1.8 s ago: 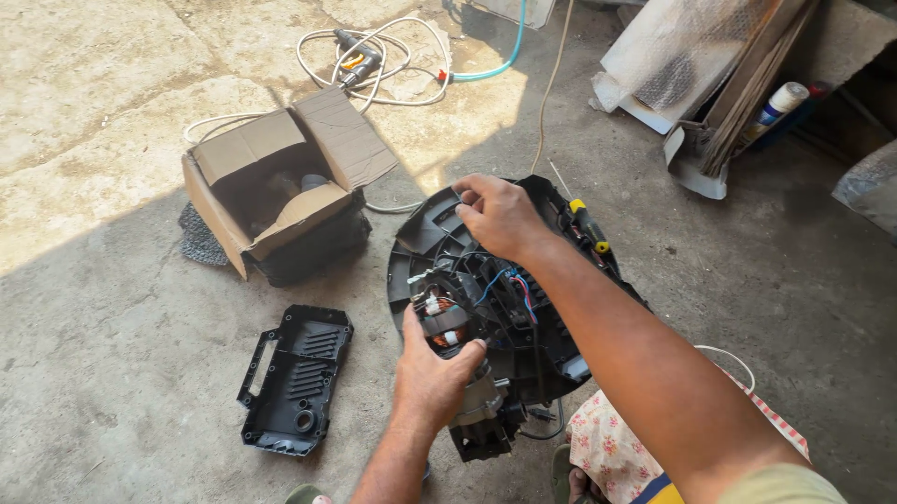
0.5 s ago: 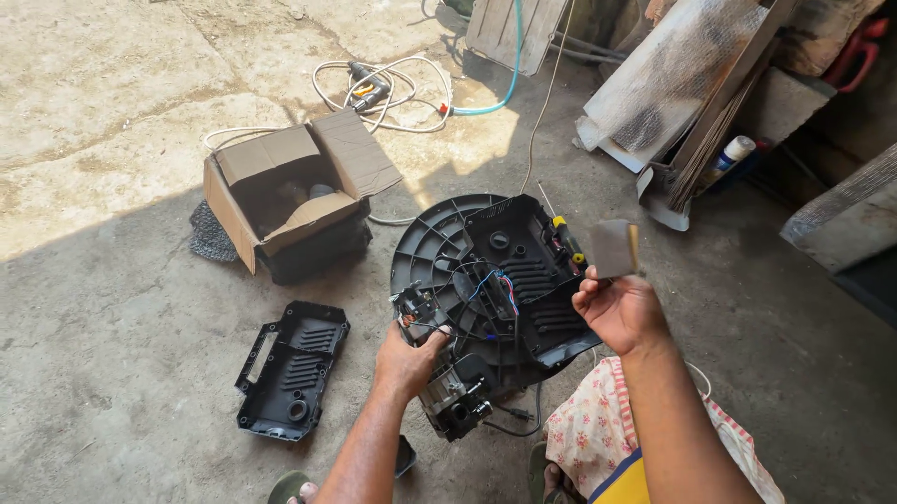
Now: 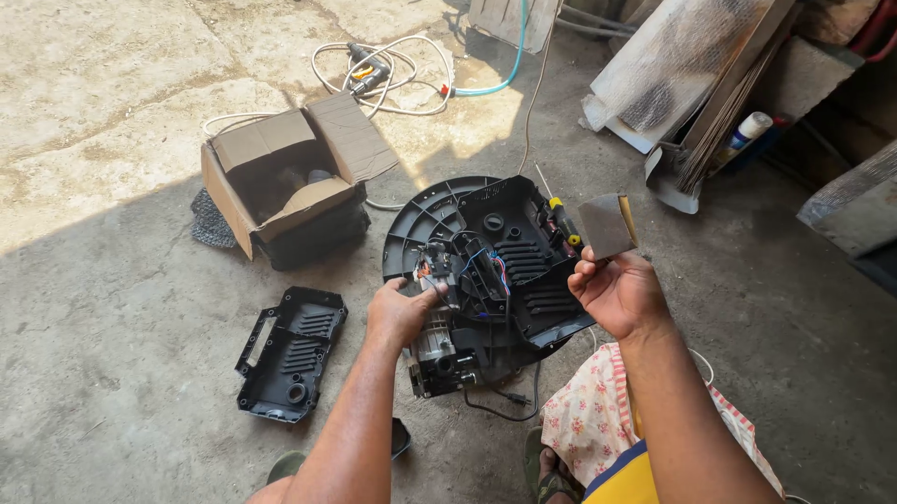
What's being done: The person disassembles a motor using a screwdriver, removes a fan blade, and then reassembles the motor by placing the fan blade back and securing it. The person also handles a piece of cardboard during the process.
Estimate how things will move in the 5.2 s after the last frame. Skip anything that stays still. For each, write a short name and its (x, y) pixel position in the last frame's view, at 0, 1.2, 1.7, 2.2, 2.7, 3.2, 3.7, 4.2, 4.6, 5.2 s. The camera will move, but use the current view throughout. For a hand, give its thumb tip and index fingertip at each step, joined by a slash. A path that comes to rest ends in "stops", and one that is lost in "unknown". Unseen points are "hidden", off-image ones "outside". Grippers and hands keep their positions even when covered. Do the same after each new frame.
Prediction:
electric motor and pump assembly with white fan: (437, 325) (420, 315) (440, 270) stops
sandpaper sheet with printed tan backing: (607, 227) (480, 262) (440, 312) (443, 304) (458, 296) (451, 294) (462, 299) (476, 266) (473, 299) (470, 336)
left hand: (444, 290)/(403, 283) (404, 280)/(381, 274) (430, 302)/(433, 293) (436, 300)/(437, 300) (442, 295)/(448, 294) (436, 283)/(435, 270) (440, 290)/(455, 276) (462, 292)/(458, 283) (427, 302)/(420, 252) (467, 291)/(468, 296)
right hand: (609, 240)/(596, 239) (502, 267)/(493, 266) (464, 298)/(443, 311) (457, 310)/(451, 308) (469, 292)/(461, 289) (473, 283)/(455, 283) (474, 284)/(464, 268) (481, 270)/(493, 247) (506, 292)/(492, 252) (478, 299)/(477, 301)

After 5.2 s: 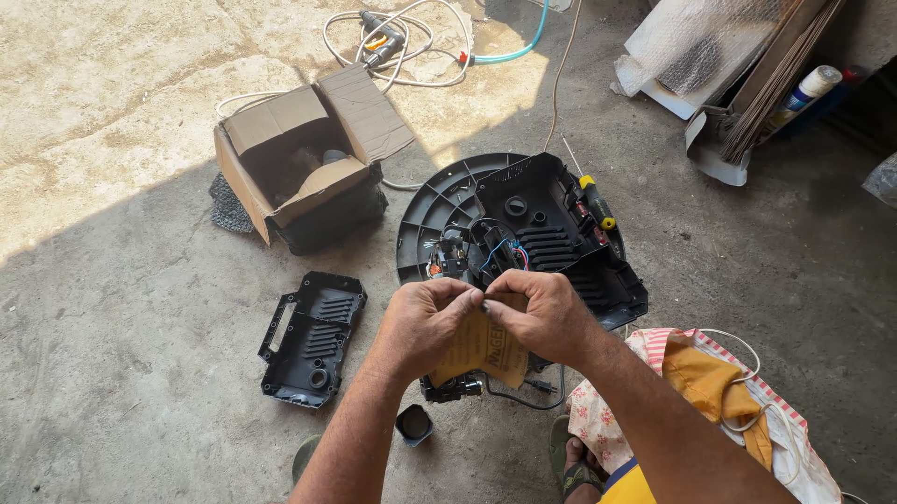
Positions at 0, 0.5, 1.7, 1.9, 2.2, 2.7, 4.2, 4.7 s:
sandpaper sheet with printed tan backing: (481, 343) (472, 318) (662, 227) (651, 224) (682, 222) (583, 243) (507, 337) (510, 346)
torn tan sandpaper piece: hidden hidden (431, 246) (493, 214) (410, 180) (431, 212) stops
left hand: (476, 295)/(478, 299) (454, 274)/(464, 281) (431, 249)/(435, 240) (488, 220)/(481, 209) (403, 196)/(402, 172) (438, 208)/(435, 202) (481, 318)/(484, 306) (480, 308)/(484, 313)
right hand: (489, 303)/(488, 305) (488, 291)/(483, 281) (670, 227)/(666, 220) (658, 228)/(653, 219) (683, 229)/(675, 223) (597, 239)/(586, 234) (502, 303)/(494, 276) (503, 293)/(496, 294)

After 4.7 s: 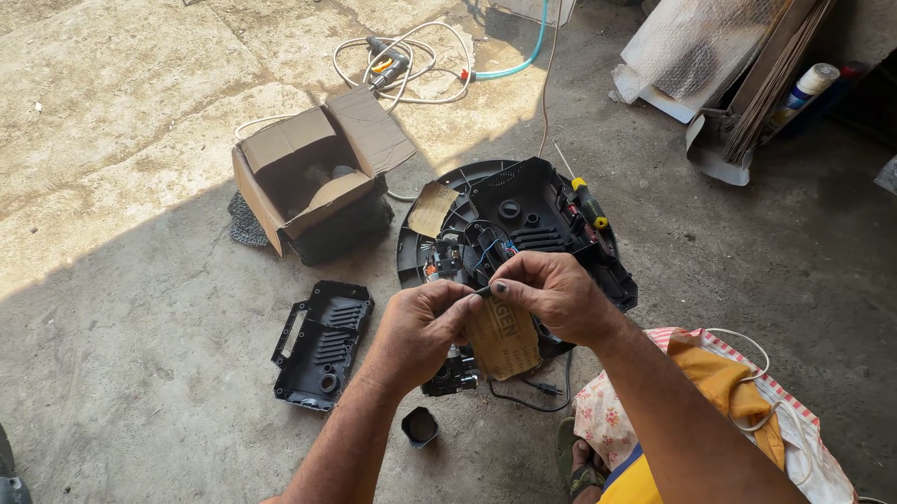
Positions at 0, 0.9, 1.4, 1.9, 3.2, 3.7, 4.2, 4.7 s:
sandpaper sheet with printed tan backing: (502, 333) (485, 321) (489, 329) (489, 349) (460, 200) stops
small dark sandpaper strip: hidden hidden hidden hidden (355, 258) (429, 244) (444, 246) (454, 220)
left hand: (474, 300)/(479, 305) (472, 296)/(475, 281) (479, 301)/(481, 296) (470, 298)/(467, 309) (339, 242)/(342, 236) (415, 243)/(420, 237) (428, 243)/(433, 237) (433, 244)/(443, 241)
right hand: (498, 286)/(492, 288) (500, 298)/(491, 283) (494, 295)/(489, 287) (476, 312)/(480, 316) (457, 195)/(461, 156) (439, 245)/(437, 252) (462, 252)/(456, 240) (460, 231)/(454, 228)

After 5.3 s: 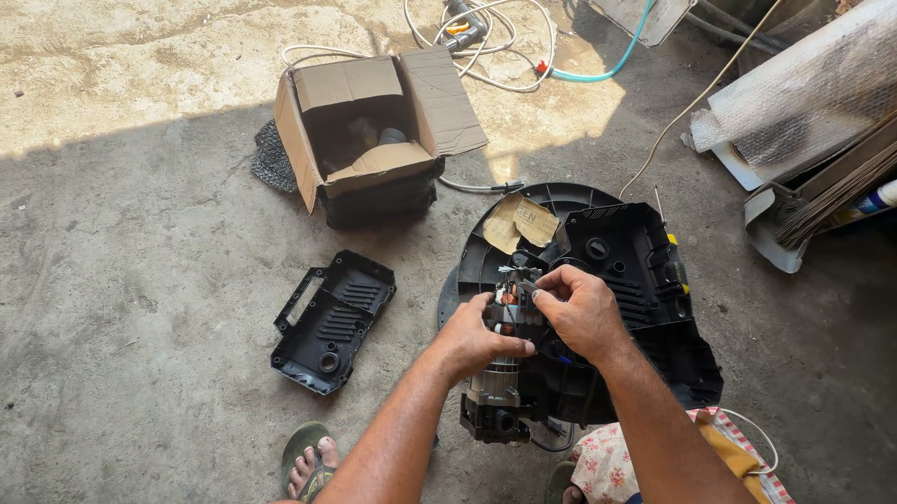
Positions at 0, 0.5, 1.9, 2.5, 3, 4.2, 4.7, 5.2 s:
electric motor and pump assembly with white fan: (502, 357) (506, 348) (538, 351) (557, 366) (560, 367) (580, 338) stops
small dark sandpaper strip: (530, 286) (526, 286) (572, 307) (598, 329) (604, 322) hidden hidden hidden
left hand: (530, 353)/(502, 302) (525, 366)/(460, 324) (553, 387)/(492, 310) (565, 413)/(525, 341) (573, 414)/(532, 343) (583, 393)/(542, 287) (598, 283)/(561, 220) (600, 255)/(595, 219)
right hand: (538, 294)/(539, 289) (534, 295)/(533, 291) (580, 314)/(579, 306) (600, 335)/(603, 331) (602, 335)/(608, 332) (610, 309)/(627, 295) (605, 306)/(616, 298) (610, 288)/(624, 288)

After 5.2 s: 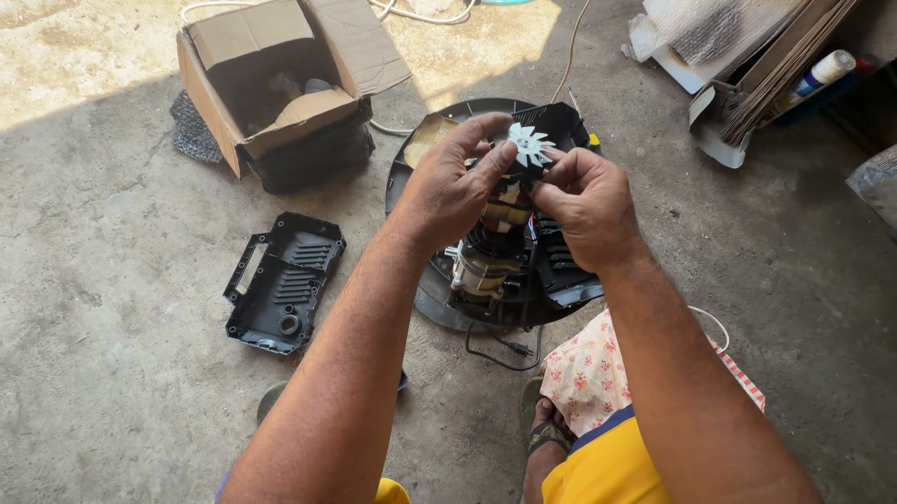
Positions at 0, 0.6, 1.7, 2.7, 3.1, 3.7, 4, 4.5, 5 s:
electric motor and pump assembly with white fan: (495, 231) (494, 222) (490, 222) (474, 231) (479, 233) (477, 223) (478, 222) (482, 213) (490, 217)
small dark sandpaper strip: hidden hidden hidden (524, 162) (523, 160) (506, 156) (511, 159) (519, 153) (525, 155)
left hand: (512, 148)/(509, 117) (495, 130)/(500, 106) (487, 112)/(486, 95) (515, 177)/(511, 152) (518, 178)/(509, 175) (515, 166)/(504, 158) (509, 163)/(495, 168) (465, 129)/(461, 90) (480, 133)/(482, 101)
right hand: (536, 188)/(549, 184) (531, 184)/(542, 179) (528, 174)/(540, 178) (528, 178)/(538, 177) (533, 162)/(533, 158) (546, 161)/(518, 152) (522, 172)/(513, 159) (536, 157)/(529, 158) (526, 170)/(522, 163)

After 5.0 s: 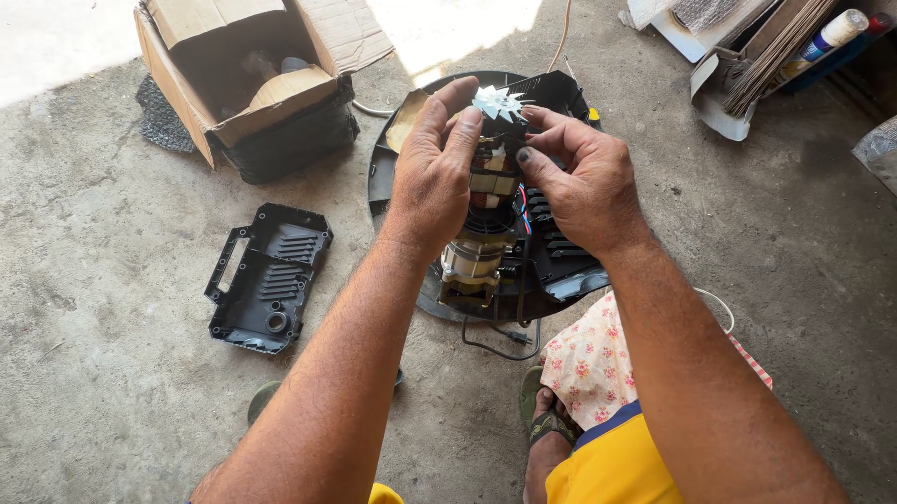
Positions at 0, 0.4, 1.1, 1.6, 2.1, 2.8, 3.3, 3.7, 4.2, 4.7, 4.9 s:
left hand: (472, 117)/(473, 82) (476, 111)/(472, 86) (496, 119)/(468, 87) (492, 115)/(465, 85) (468, 96)/(463, 78) (495, 116)/(474, 81) (503, 108)/(474, 79) (507, 113)/(479, 83) (488, 103)/(479, 78) (511, 119)/(473, 81) (485, 98)/(471, 75)
right hand: (521, 156)/(518, 149) (524, 152)/(528, 149) (522, 156)/(531, 158) (520, 150)/(534, 154) (519, 151)/(533, 154) (526, 153)/(534, 156) (525, 156)/(531, 156) (530, 156)/(537, 161) stops

